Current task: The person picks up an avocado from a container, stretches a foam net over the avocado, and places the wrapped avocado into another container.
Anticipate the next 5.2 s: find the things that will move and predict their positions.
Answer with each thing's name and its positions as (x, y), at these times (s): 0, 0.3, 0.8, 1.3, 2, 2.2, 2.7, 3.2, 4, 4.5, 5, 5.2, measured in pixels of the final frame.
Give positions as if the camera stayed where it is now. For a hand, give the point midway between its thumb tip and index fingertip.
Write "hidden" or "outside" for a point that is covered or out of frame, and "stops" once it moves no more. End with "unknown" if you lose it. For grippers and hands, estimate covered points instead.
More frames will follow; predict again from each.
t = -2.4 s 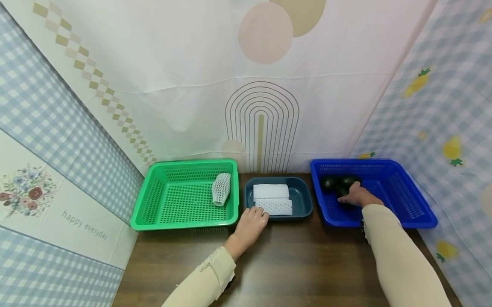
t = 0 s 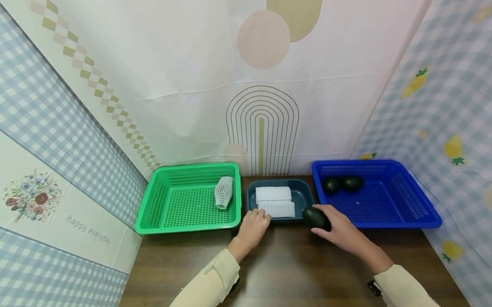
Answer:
dark green avocado: (316, 218) (305, 236) (304, 243) stops
white foam net sleeve: (277, 210) (277, 210) (277, 210) (277, 210) (277, 210) (277, 210) (277, 210) (277, 210) (280, 210) (281, 206) (283, 203) (285, 202)
left hand: (267, 219) (267, 219) (267, 219) (267, 219) (267, 219) (267, 219) (268, 220) (271, 208) (270, 206) (271, 203) (275, 201) (277, 201)
right hand: (314, 216) (304, 234) (305, 241) (303, 241) (303, 241) (304, 240) (305, 231) (302, 219) (297, 211) (302, 206) (304, 197) (303, 197)

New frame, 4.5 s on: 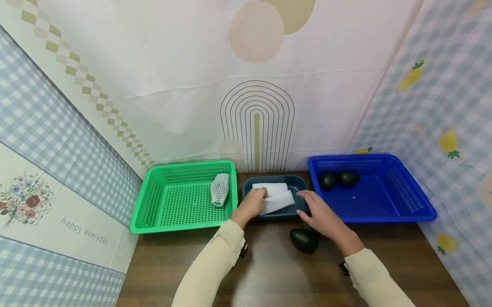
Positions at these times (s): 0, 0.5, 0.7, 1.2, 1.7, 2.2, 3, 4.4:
white foam net sleeve: (278, 202) (279, 199) (281, 198) (287, 202) (291, 199) (287, 203) (294, 206) (286, 204)
left hand: (268, 200) (271, 197) (274, 198) (279, 201) (291, 196) (286, 189) (293, 201) (288, 205)
right hand: (298, 202) (300, 193) (299, 193) (298, 196) (292, 199) (297, 212) (299, 202) (295, 203)

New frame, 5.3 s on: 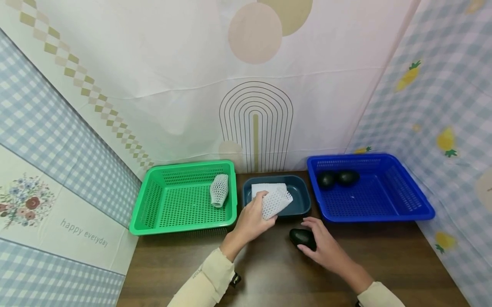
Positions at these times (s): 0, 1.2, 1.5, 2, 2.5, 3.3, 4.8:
dark green avocado: (303, 239) (306, 225) (311, 209) (307, 195) (298, 201) (288, 213) (283, 208)
white foam net sleeve: (276, 202) (275, 202) (277, 203) (278, 205) (284, 205) (283, 213) (286, 208)
left hand: (274, 204) (273, 204) (274, 204) (275, 206) (279, 206) (286, 211) (282, 208)
right hand: (302, 233) (308, 224) (314, 209) (313, 195) (301, 202) (293, 212) (300, 205)

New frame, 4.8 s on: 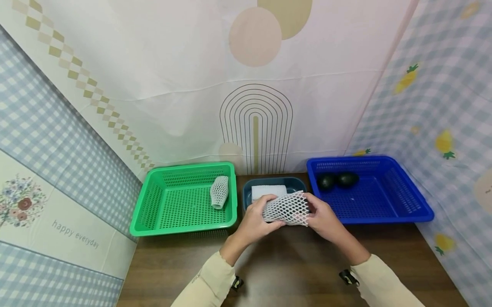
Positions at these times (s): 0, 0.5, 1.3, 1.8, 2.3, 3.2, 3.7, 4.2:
dark green avocado: (283, 210) (282, 211) (273, 208) (238, 190) (219, 178) (203, 181) (200, 182) (199, 184)
white foam net sleeve: (286, 209) (285, 211) (275, 207) (242, 188) (220, 177) (204, 180) (200, 182) (200, 184)
left hand: (282, 210) (283, 211) (275, 206) (244, 190) (221, 177) (203, 179) (198, 179) (197, 181)
right hand: (300, 206) (292, 208) (286, 202) (271, 209) (243, 229) (238, 232) stops

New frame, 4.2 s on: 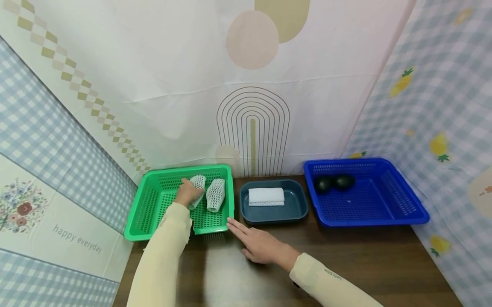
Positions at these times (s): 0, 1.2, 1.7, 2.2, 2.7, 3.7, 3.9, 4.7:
left hand: (194, 184) (199, 178) (208, 180) (225, 189) (247, 206) (263, 221) stops
right hand: (236, 237) (235, 237) (249, 233) (268, 226) (292, 216) (323, 199) (328, 195) (337, 181)

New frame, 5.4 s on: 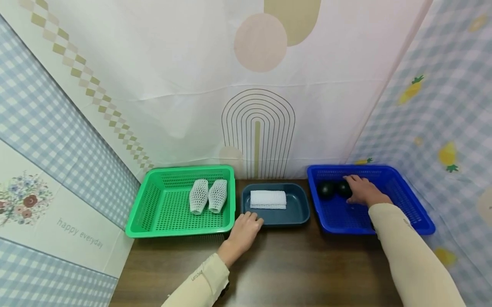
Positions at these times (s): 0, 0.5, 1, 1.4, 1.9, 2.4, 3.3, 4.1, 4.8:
dark green avocado: (345, 188) (345, 188) (346, 187) (345, 187) (346, 187) (350, 182) (337, 197) (306, 239) (300, 254)
right hand: (346, 189) (349, 191) (351, 188) (351, 186) (352, 185) (352, 183) (335, 196) (305, 236) (299, 250)

